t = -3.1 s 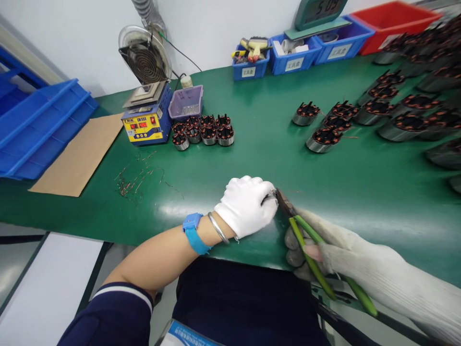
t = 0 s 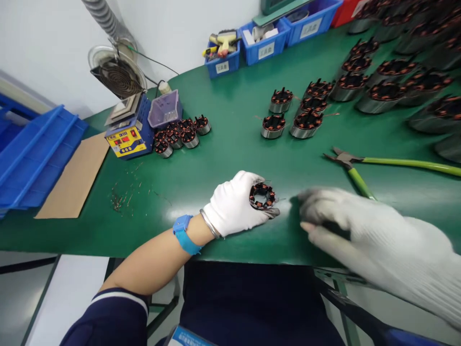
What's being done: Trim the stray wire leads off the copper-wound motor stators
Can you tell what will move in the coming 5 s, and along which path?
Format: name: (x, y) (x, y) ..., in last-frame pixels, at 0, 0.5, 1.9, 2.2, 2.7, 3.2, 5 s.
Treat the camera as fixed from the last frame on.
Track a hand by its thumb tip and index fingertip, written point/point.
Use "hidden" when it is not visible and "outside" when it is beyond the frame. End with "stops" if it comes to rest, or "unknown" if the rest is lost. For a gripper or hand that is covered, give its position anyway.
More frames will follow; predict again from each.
copper-wound motor stator: (262, 197) (273, 208) (272, 203) (274, 209) (275, 215) (264, 208) (271, 217)
left hand: (275, 211)/(261, 182) (287, 224)/(266, 194) (294, 216)/(266, 171) (288, 225)/(266, 162) (286, 236)/(264, 150) (276, 229)/(266, 164) (279, 223)/(274, 217)
right hand: (303, 217)/(301, 218) (314, 206)/(315, 207) (301, 194)/(303, 203) (296, 201)/(292, 207) (288, 204)/(269, 186) (299, 220)/(297, 174) unknown

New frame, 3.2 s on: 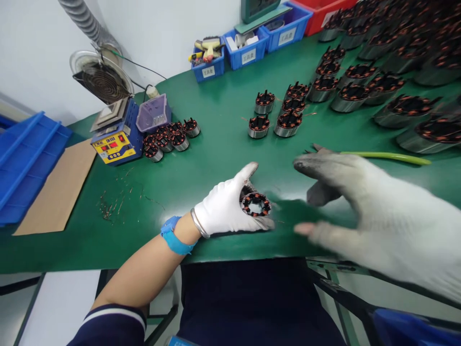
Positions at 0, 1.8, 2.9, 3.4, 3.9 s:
copper-wound motor stator: (256, 205) (262, 213) (268, 200) (276, 218) (266, 219)
left hand: (268, 224)/(255, 162) (270, 218)/(265, 213) (270, 224)/(264, 192) unknown

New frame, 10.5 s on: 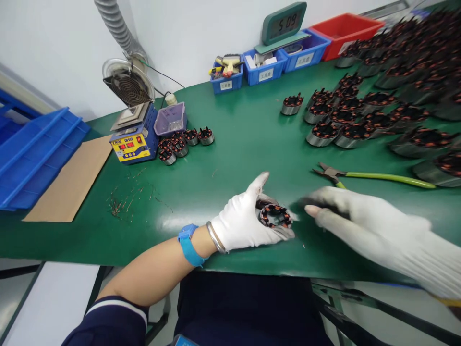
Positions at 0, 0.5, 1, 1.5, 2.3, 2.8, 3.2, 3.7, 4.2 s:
copper-wound motor stator: (274, 217) (284, 228) (275, 223) (274, 223) (280, 234) (284, 236) (283, 231) (286, 241) (302, 244)
left hand: (292, 236)/(266, 171) (302, 248)/(267, 166) (287, 246)/(279, 182) (292, 249)/(285, 190) (290, 239)/(285, 230) (288, 237)/(285, 233) (288, 237)/(286, 221) (290, 217)/(281, 229) (290, 235)/(275, 230)
right hand: (301, 205)/(302, 210) (288, 209)/(287, 214) (295, 234)/(298, 191) (292, 224)/(290, 236) (303, 228)/(315, 240) unknown

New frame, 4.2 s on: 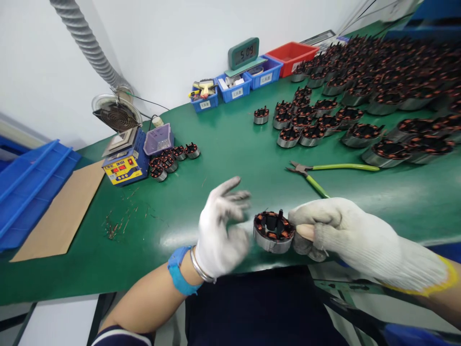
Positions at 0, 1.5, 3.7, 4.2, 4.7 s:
copper-wound motor stator: (274, 232) (240, 203) (254, 137) stops
left hand: (265, 226)/(259, 226) (240, 202)/(240, 205) (274, 216)/(252, 170) (290, 173)/(258, 152) (197, 174)/(181, 158)
right hand: (282, 228)/(303, 247) (301, 204)/(315, 168) (297, 187)/(296, 173) unknown

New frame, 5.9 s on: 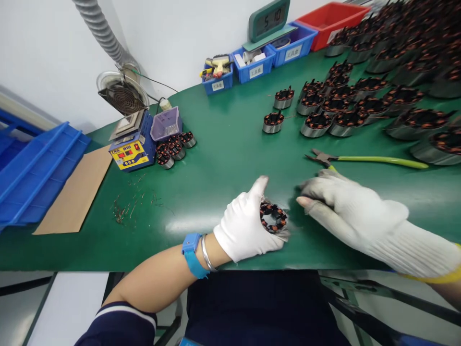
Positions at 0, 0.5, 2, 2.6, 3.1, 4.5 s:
copper-wound motor stator: (273, 217) (269, 212) (273, 223) (278, 231) (281, 229) (295, 234)
left hand: (286, 231)/(264, 175) (268, 229)/(263, 170) (290, 240)/(282, 204) (289, 234)/(282, 224) (288, 231)/(282, 227) (265, 201)/(278, 219)
right hand: (294, 198)/(294, 204) (292, 206)/(281, 195) (289, 218)/(292, 229) (297, 216)/(323, 236) (281, 228)/(300, 237) (308, 233)/(339, 255)

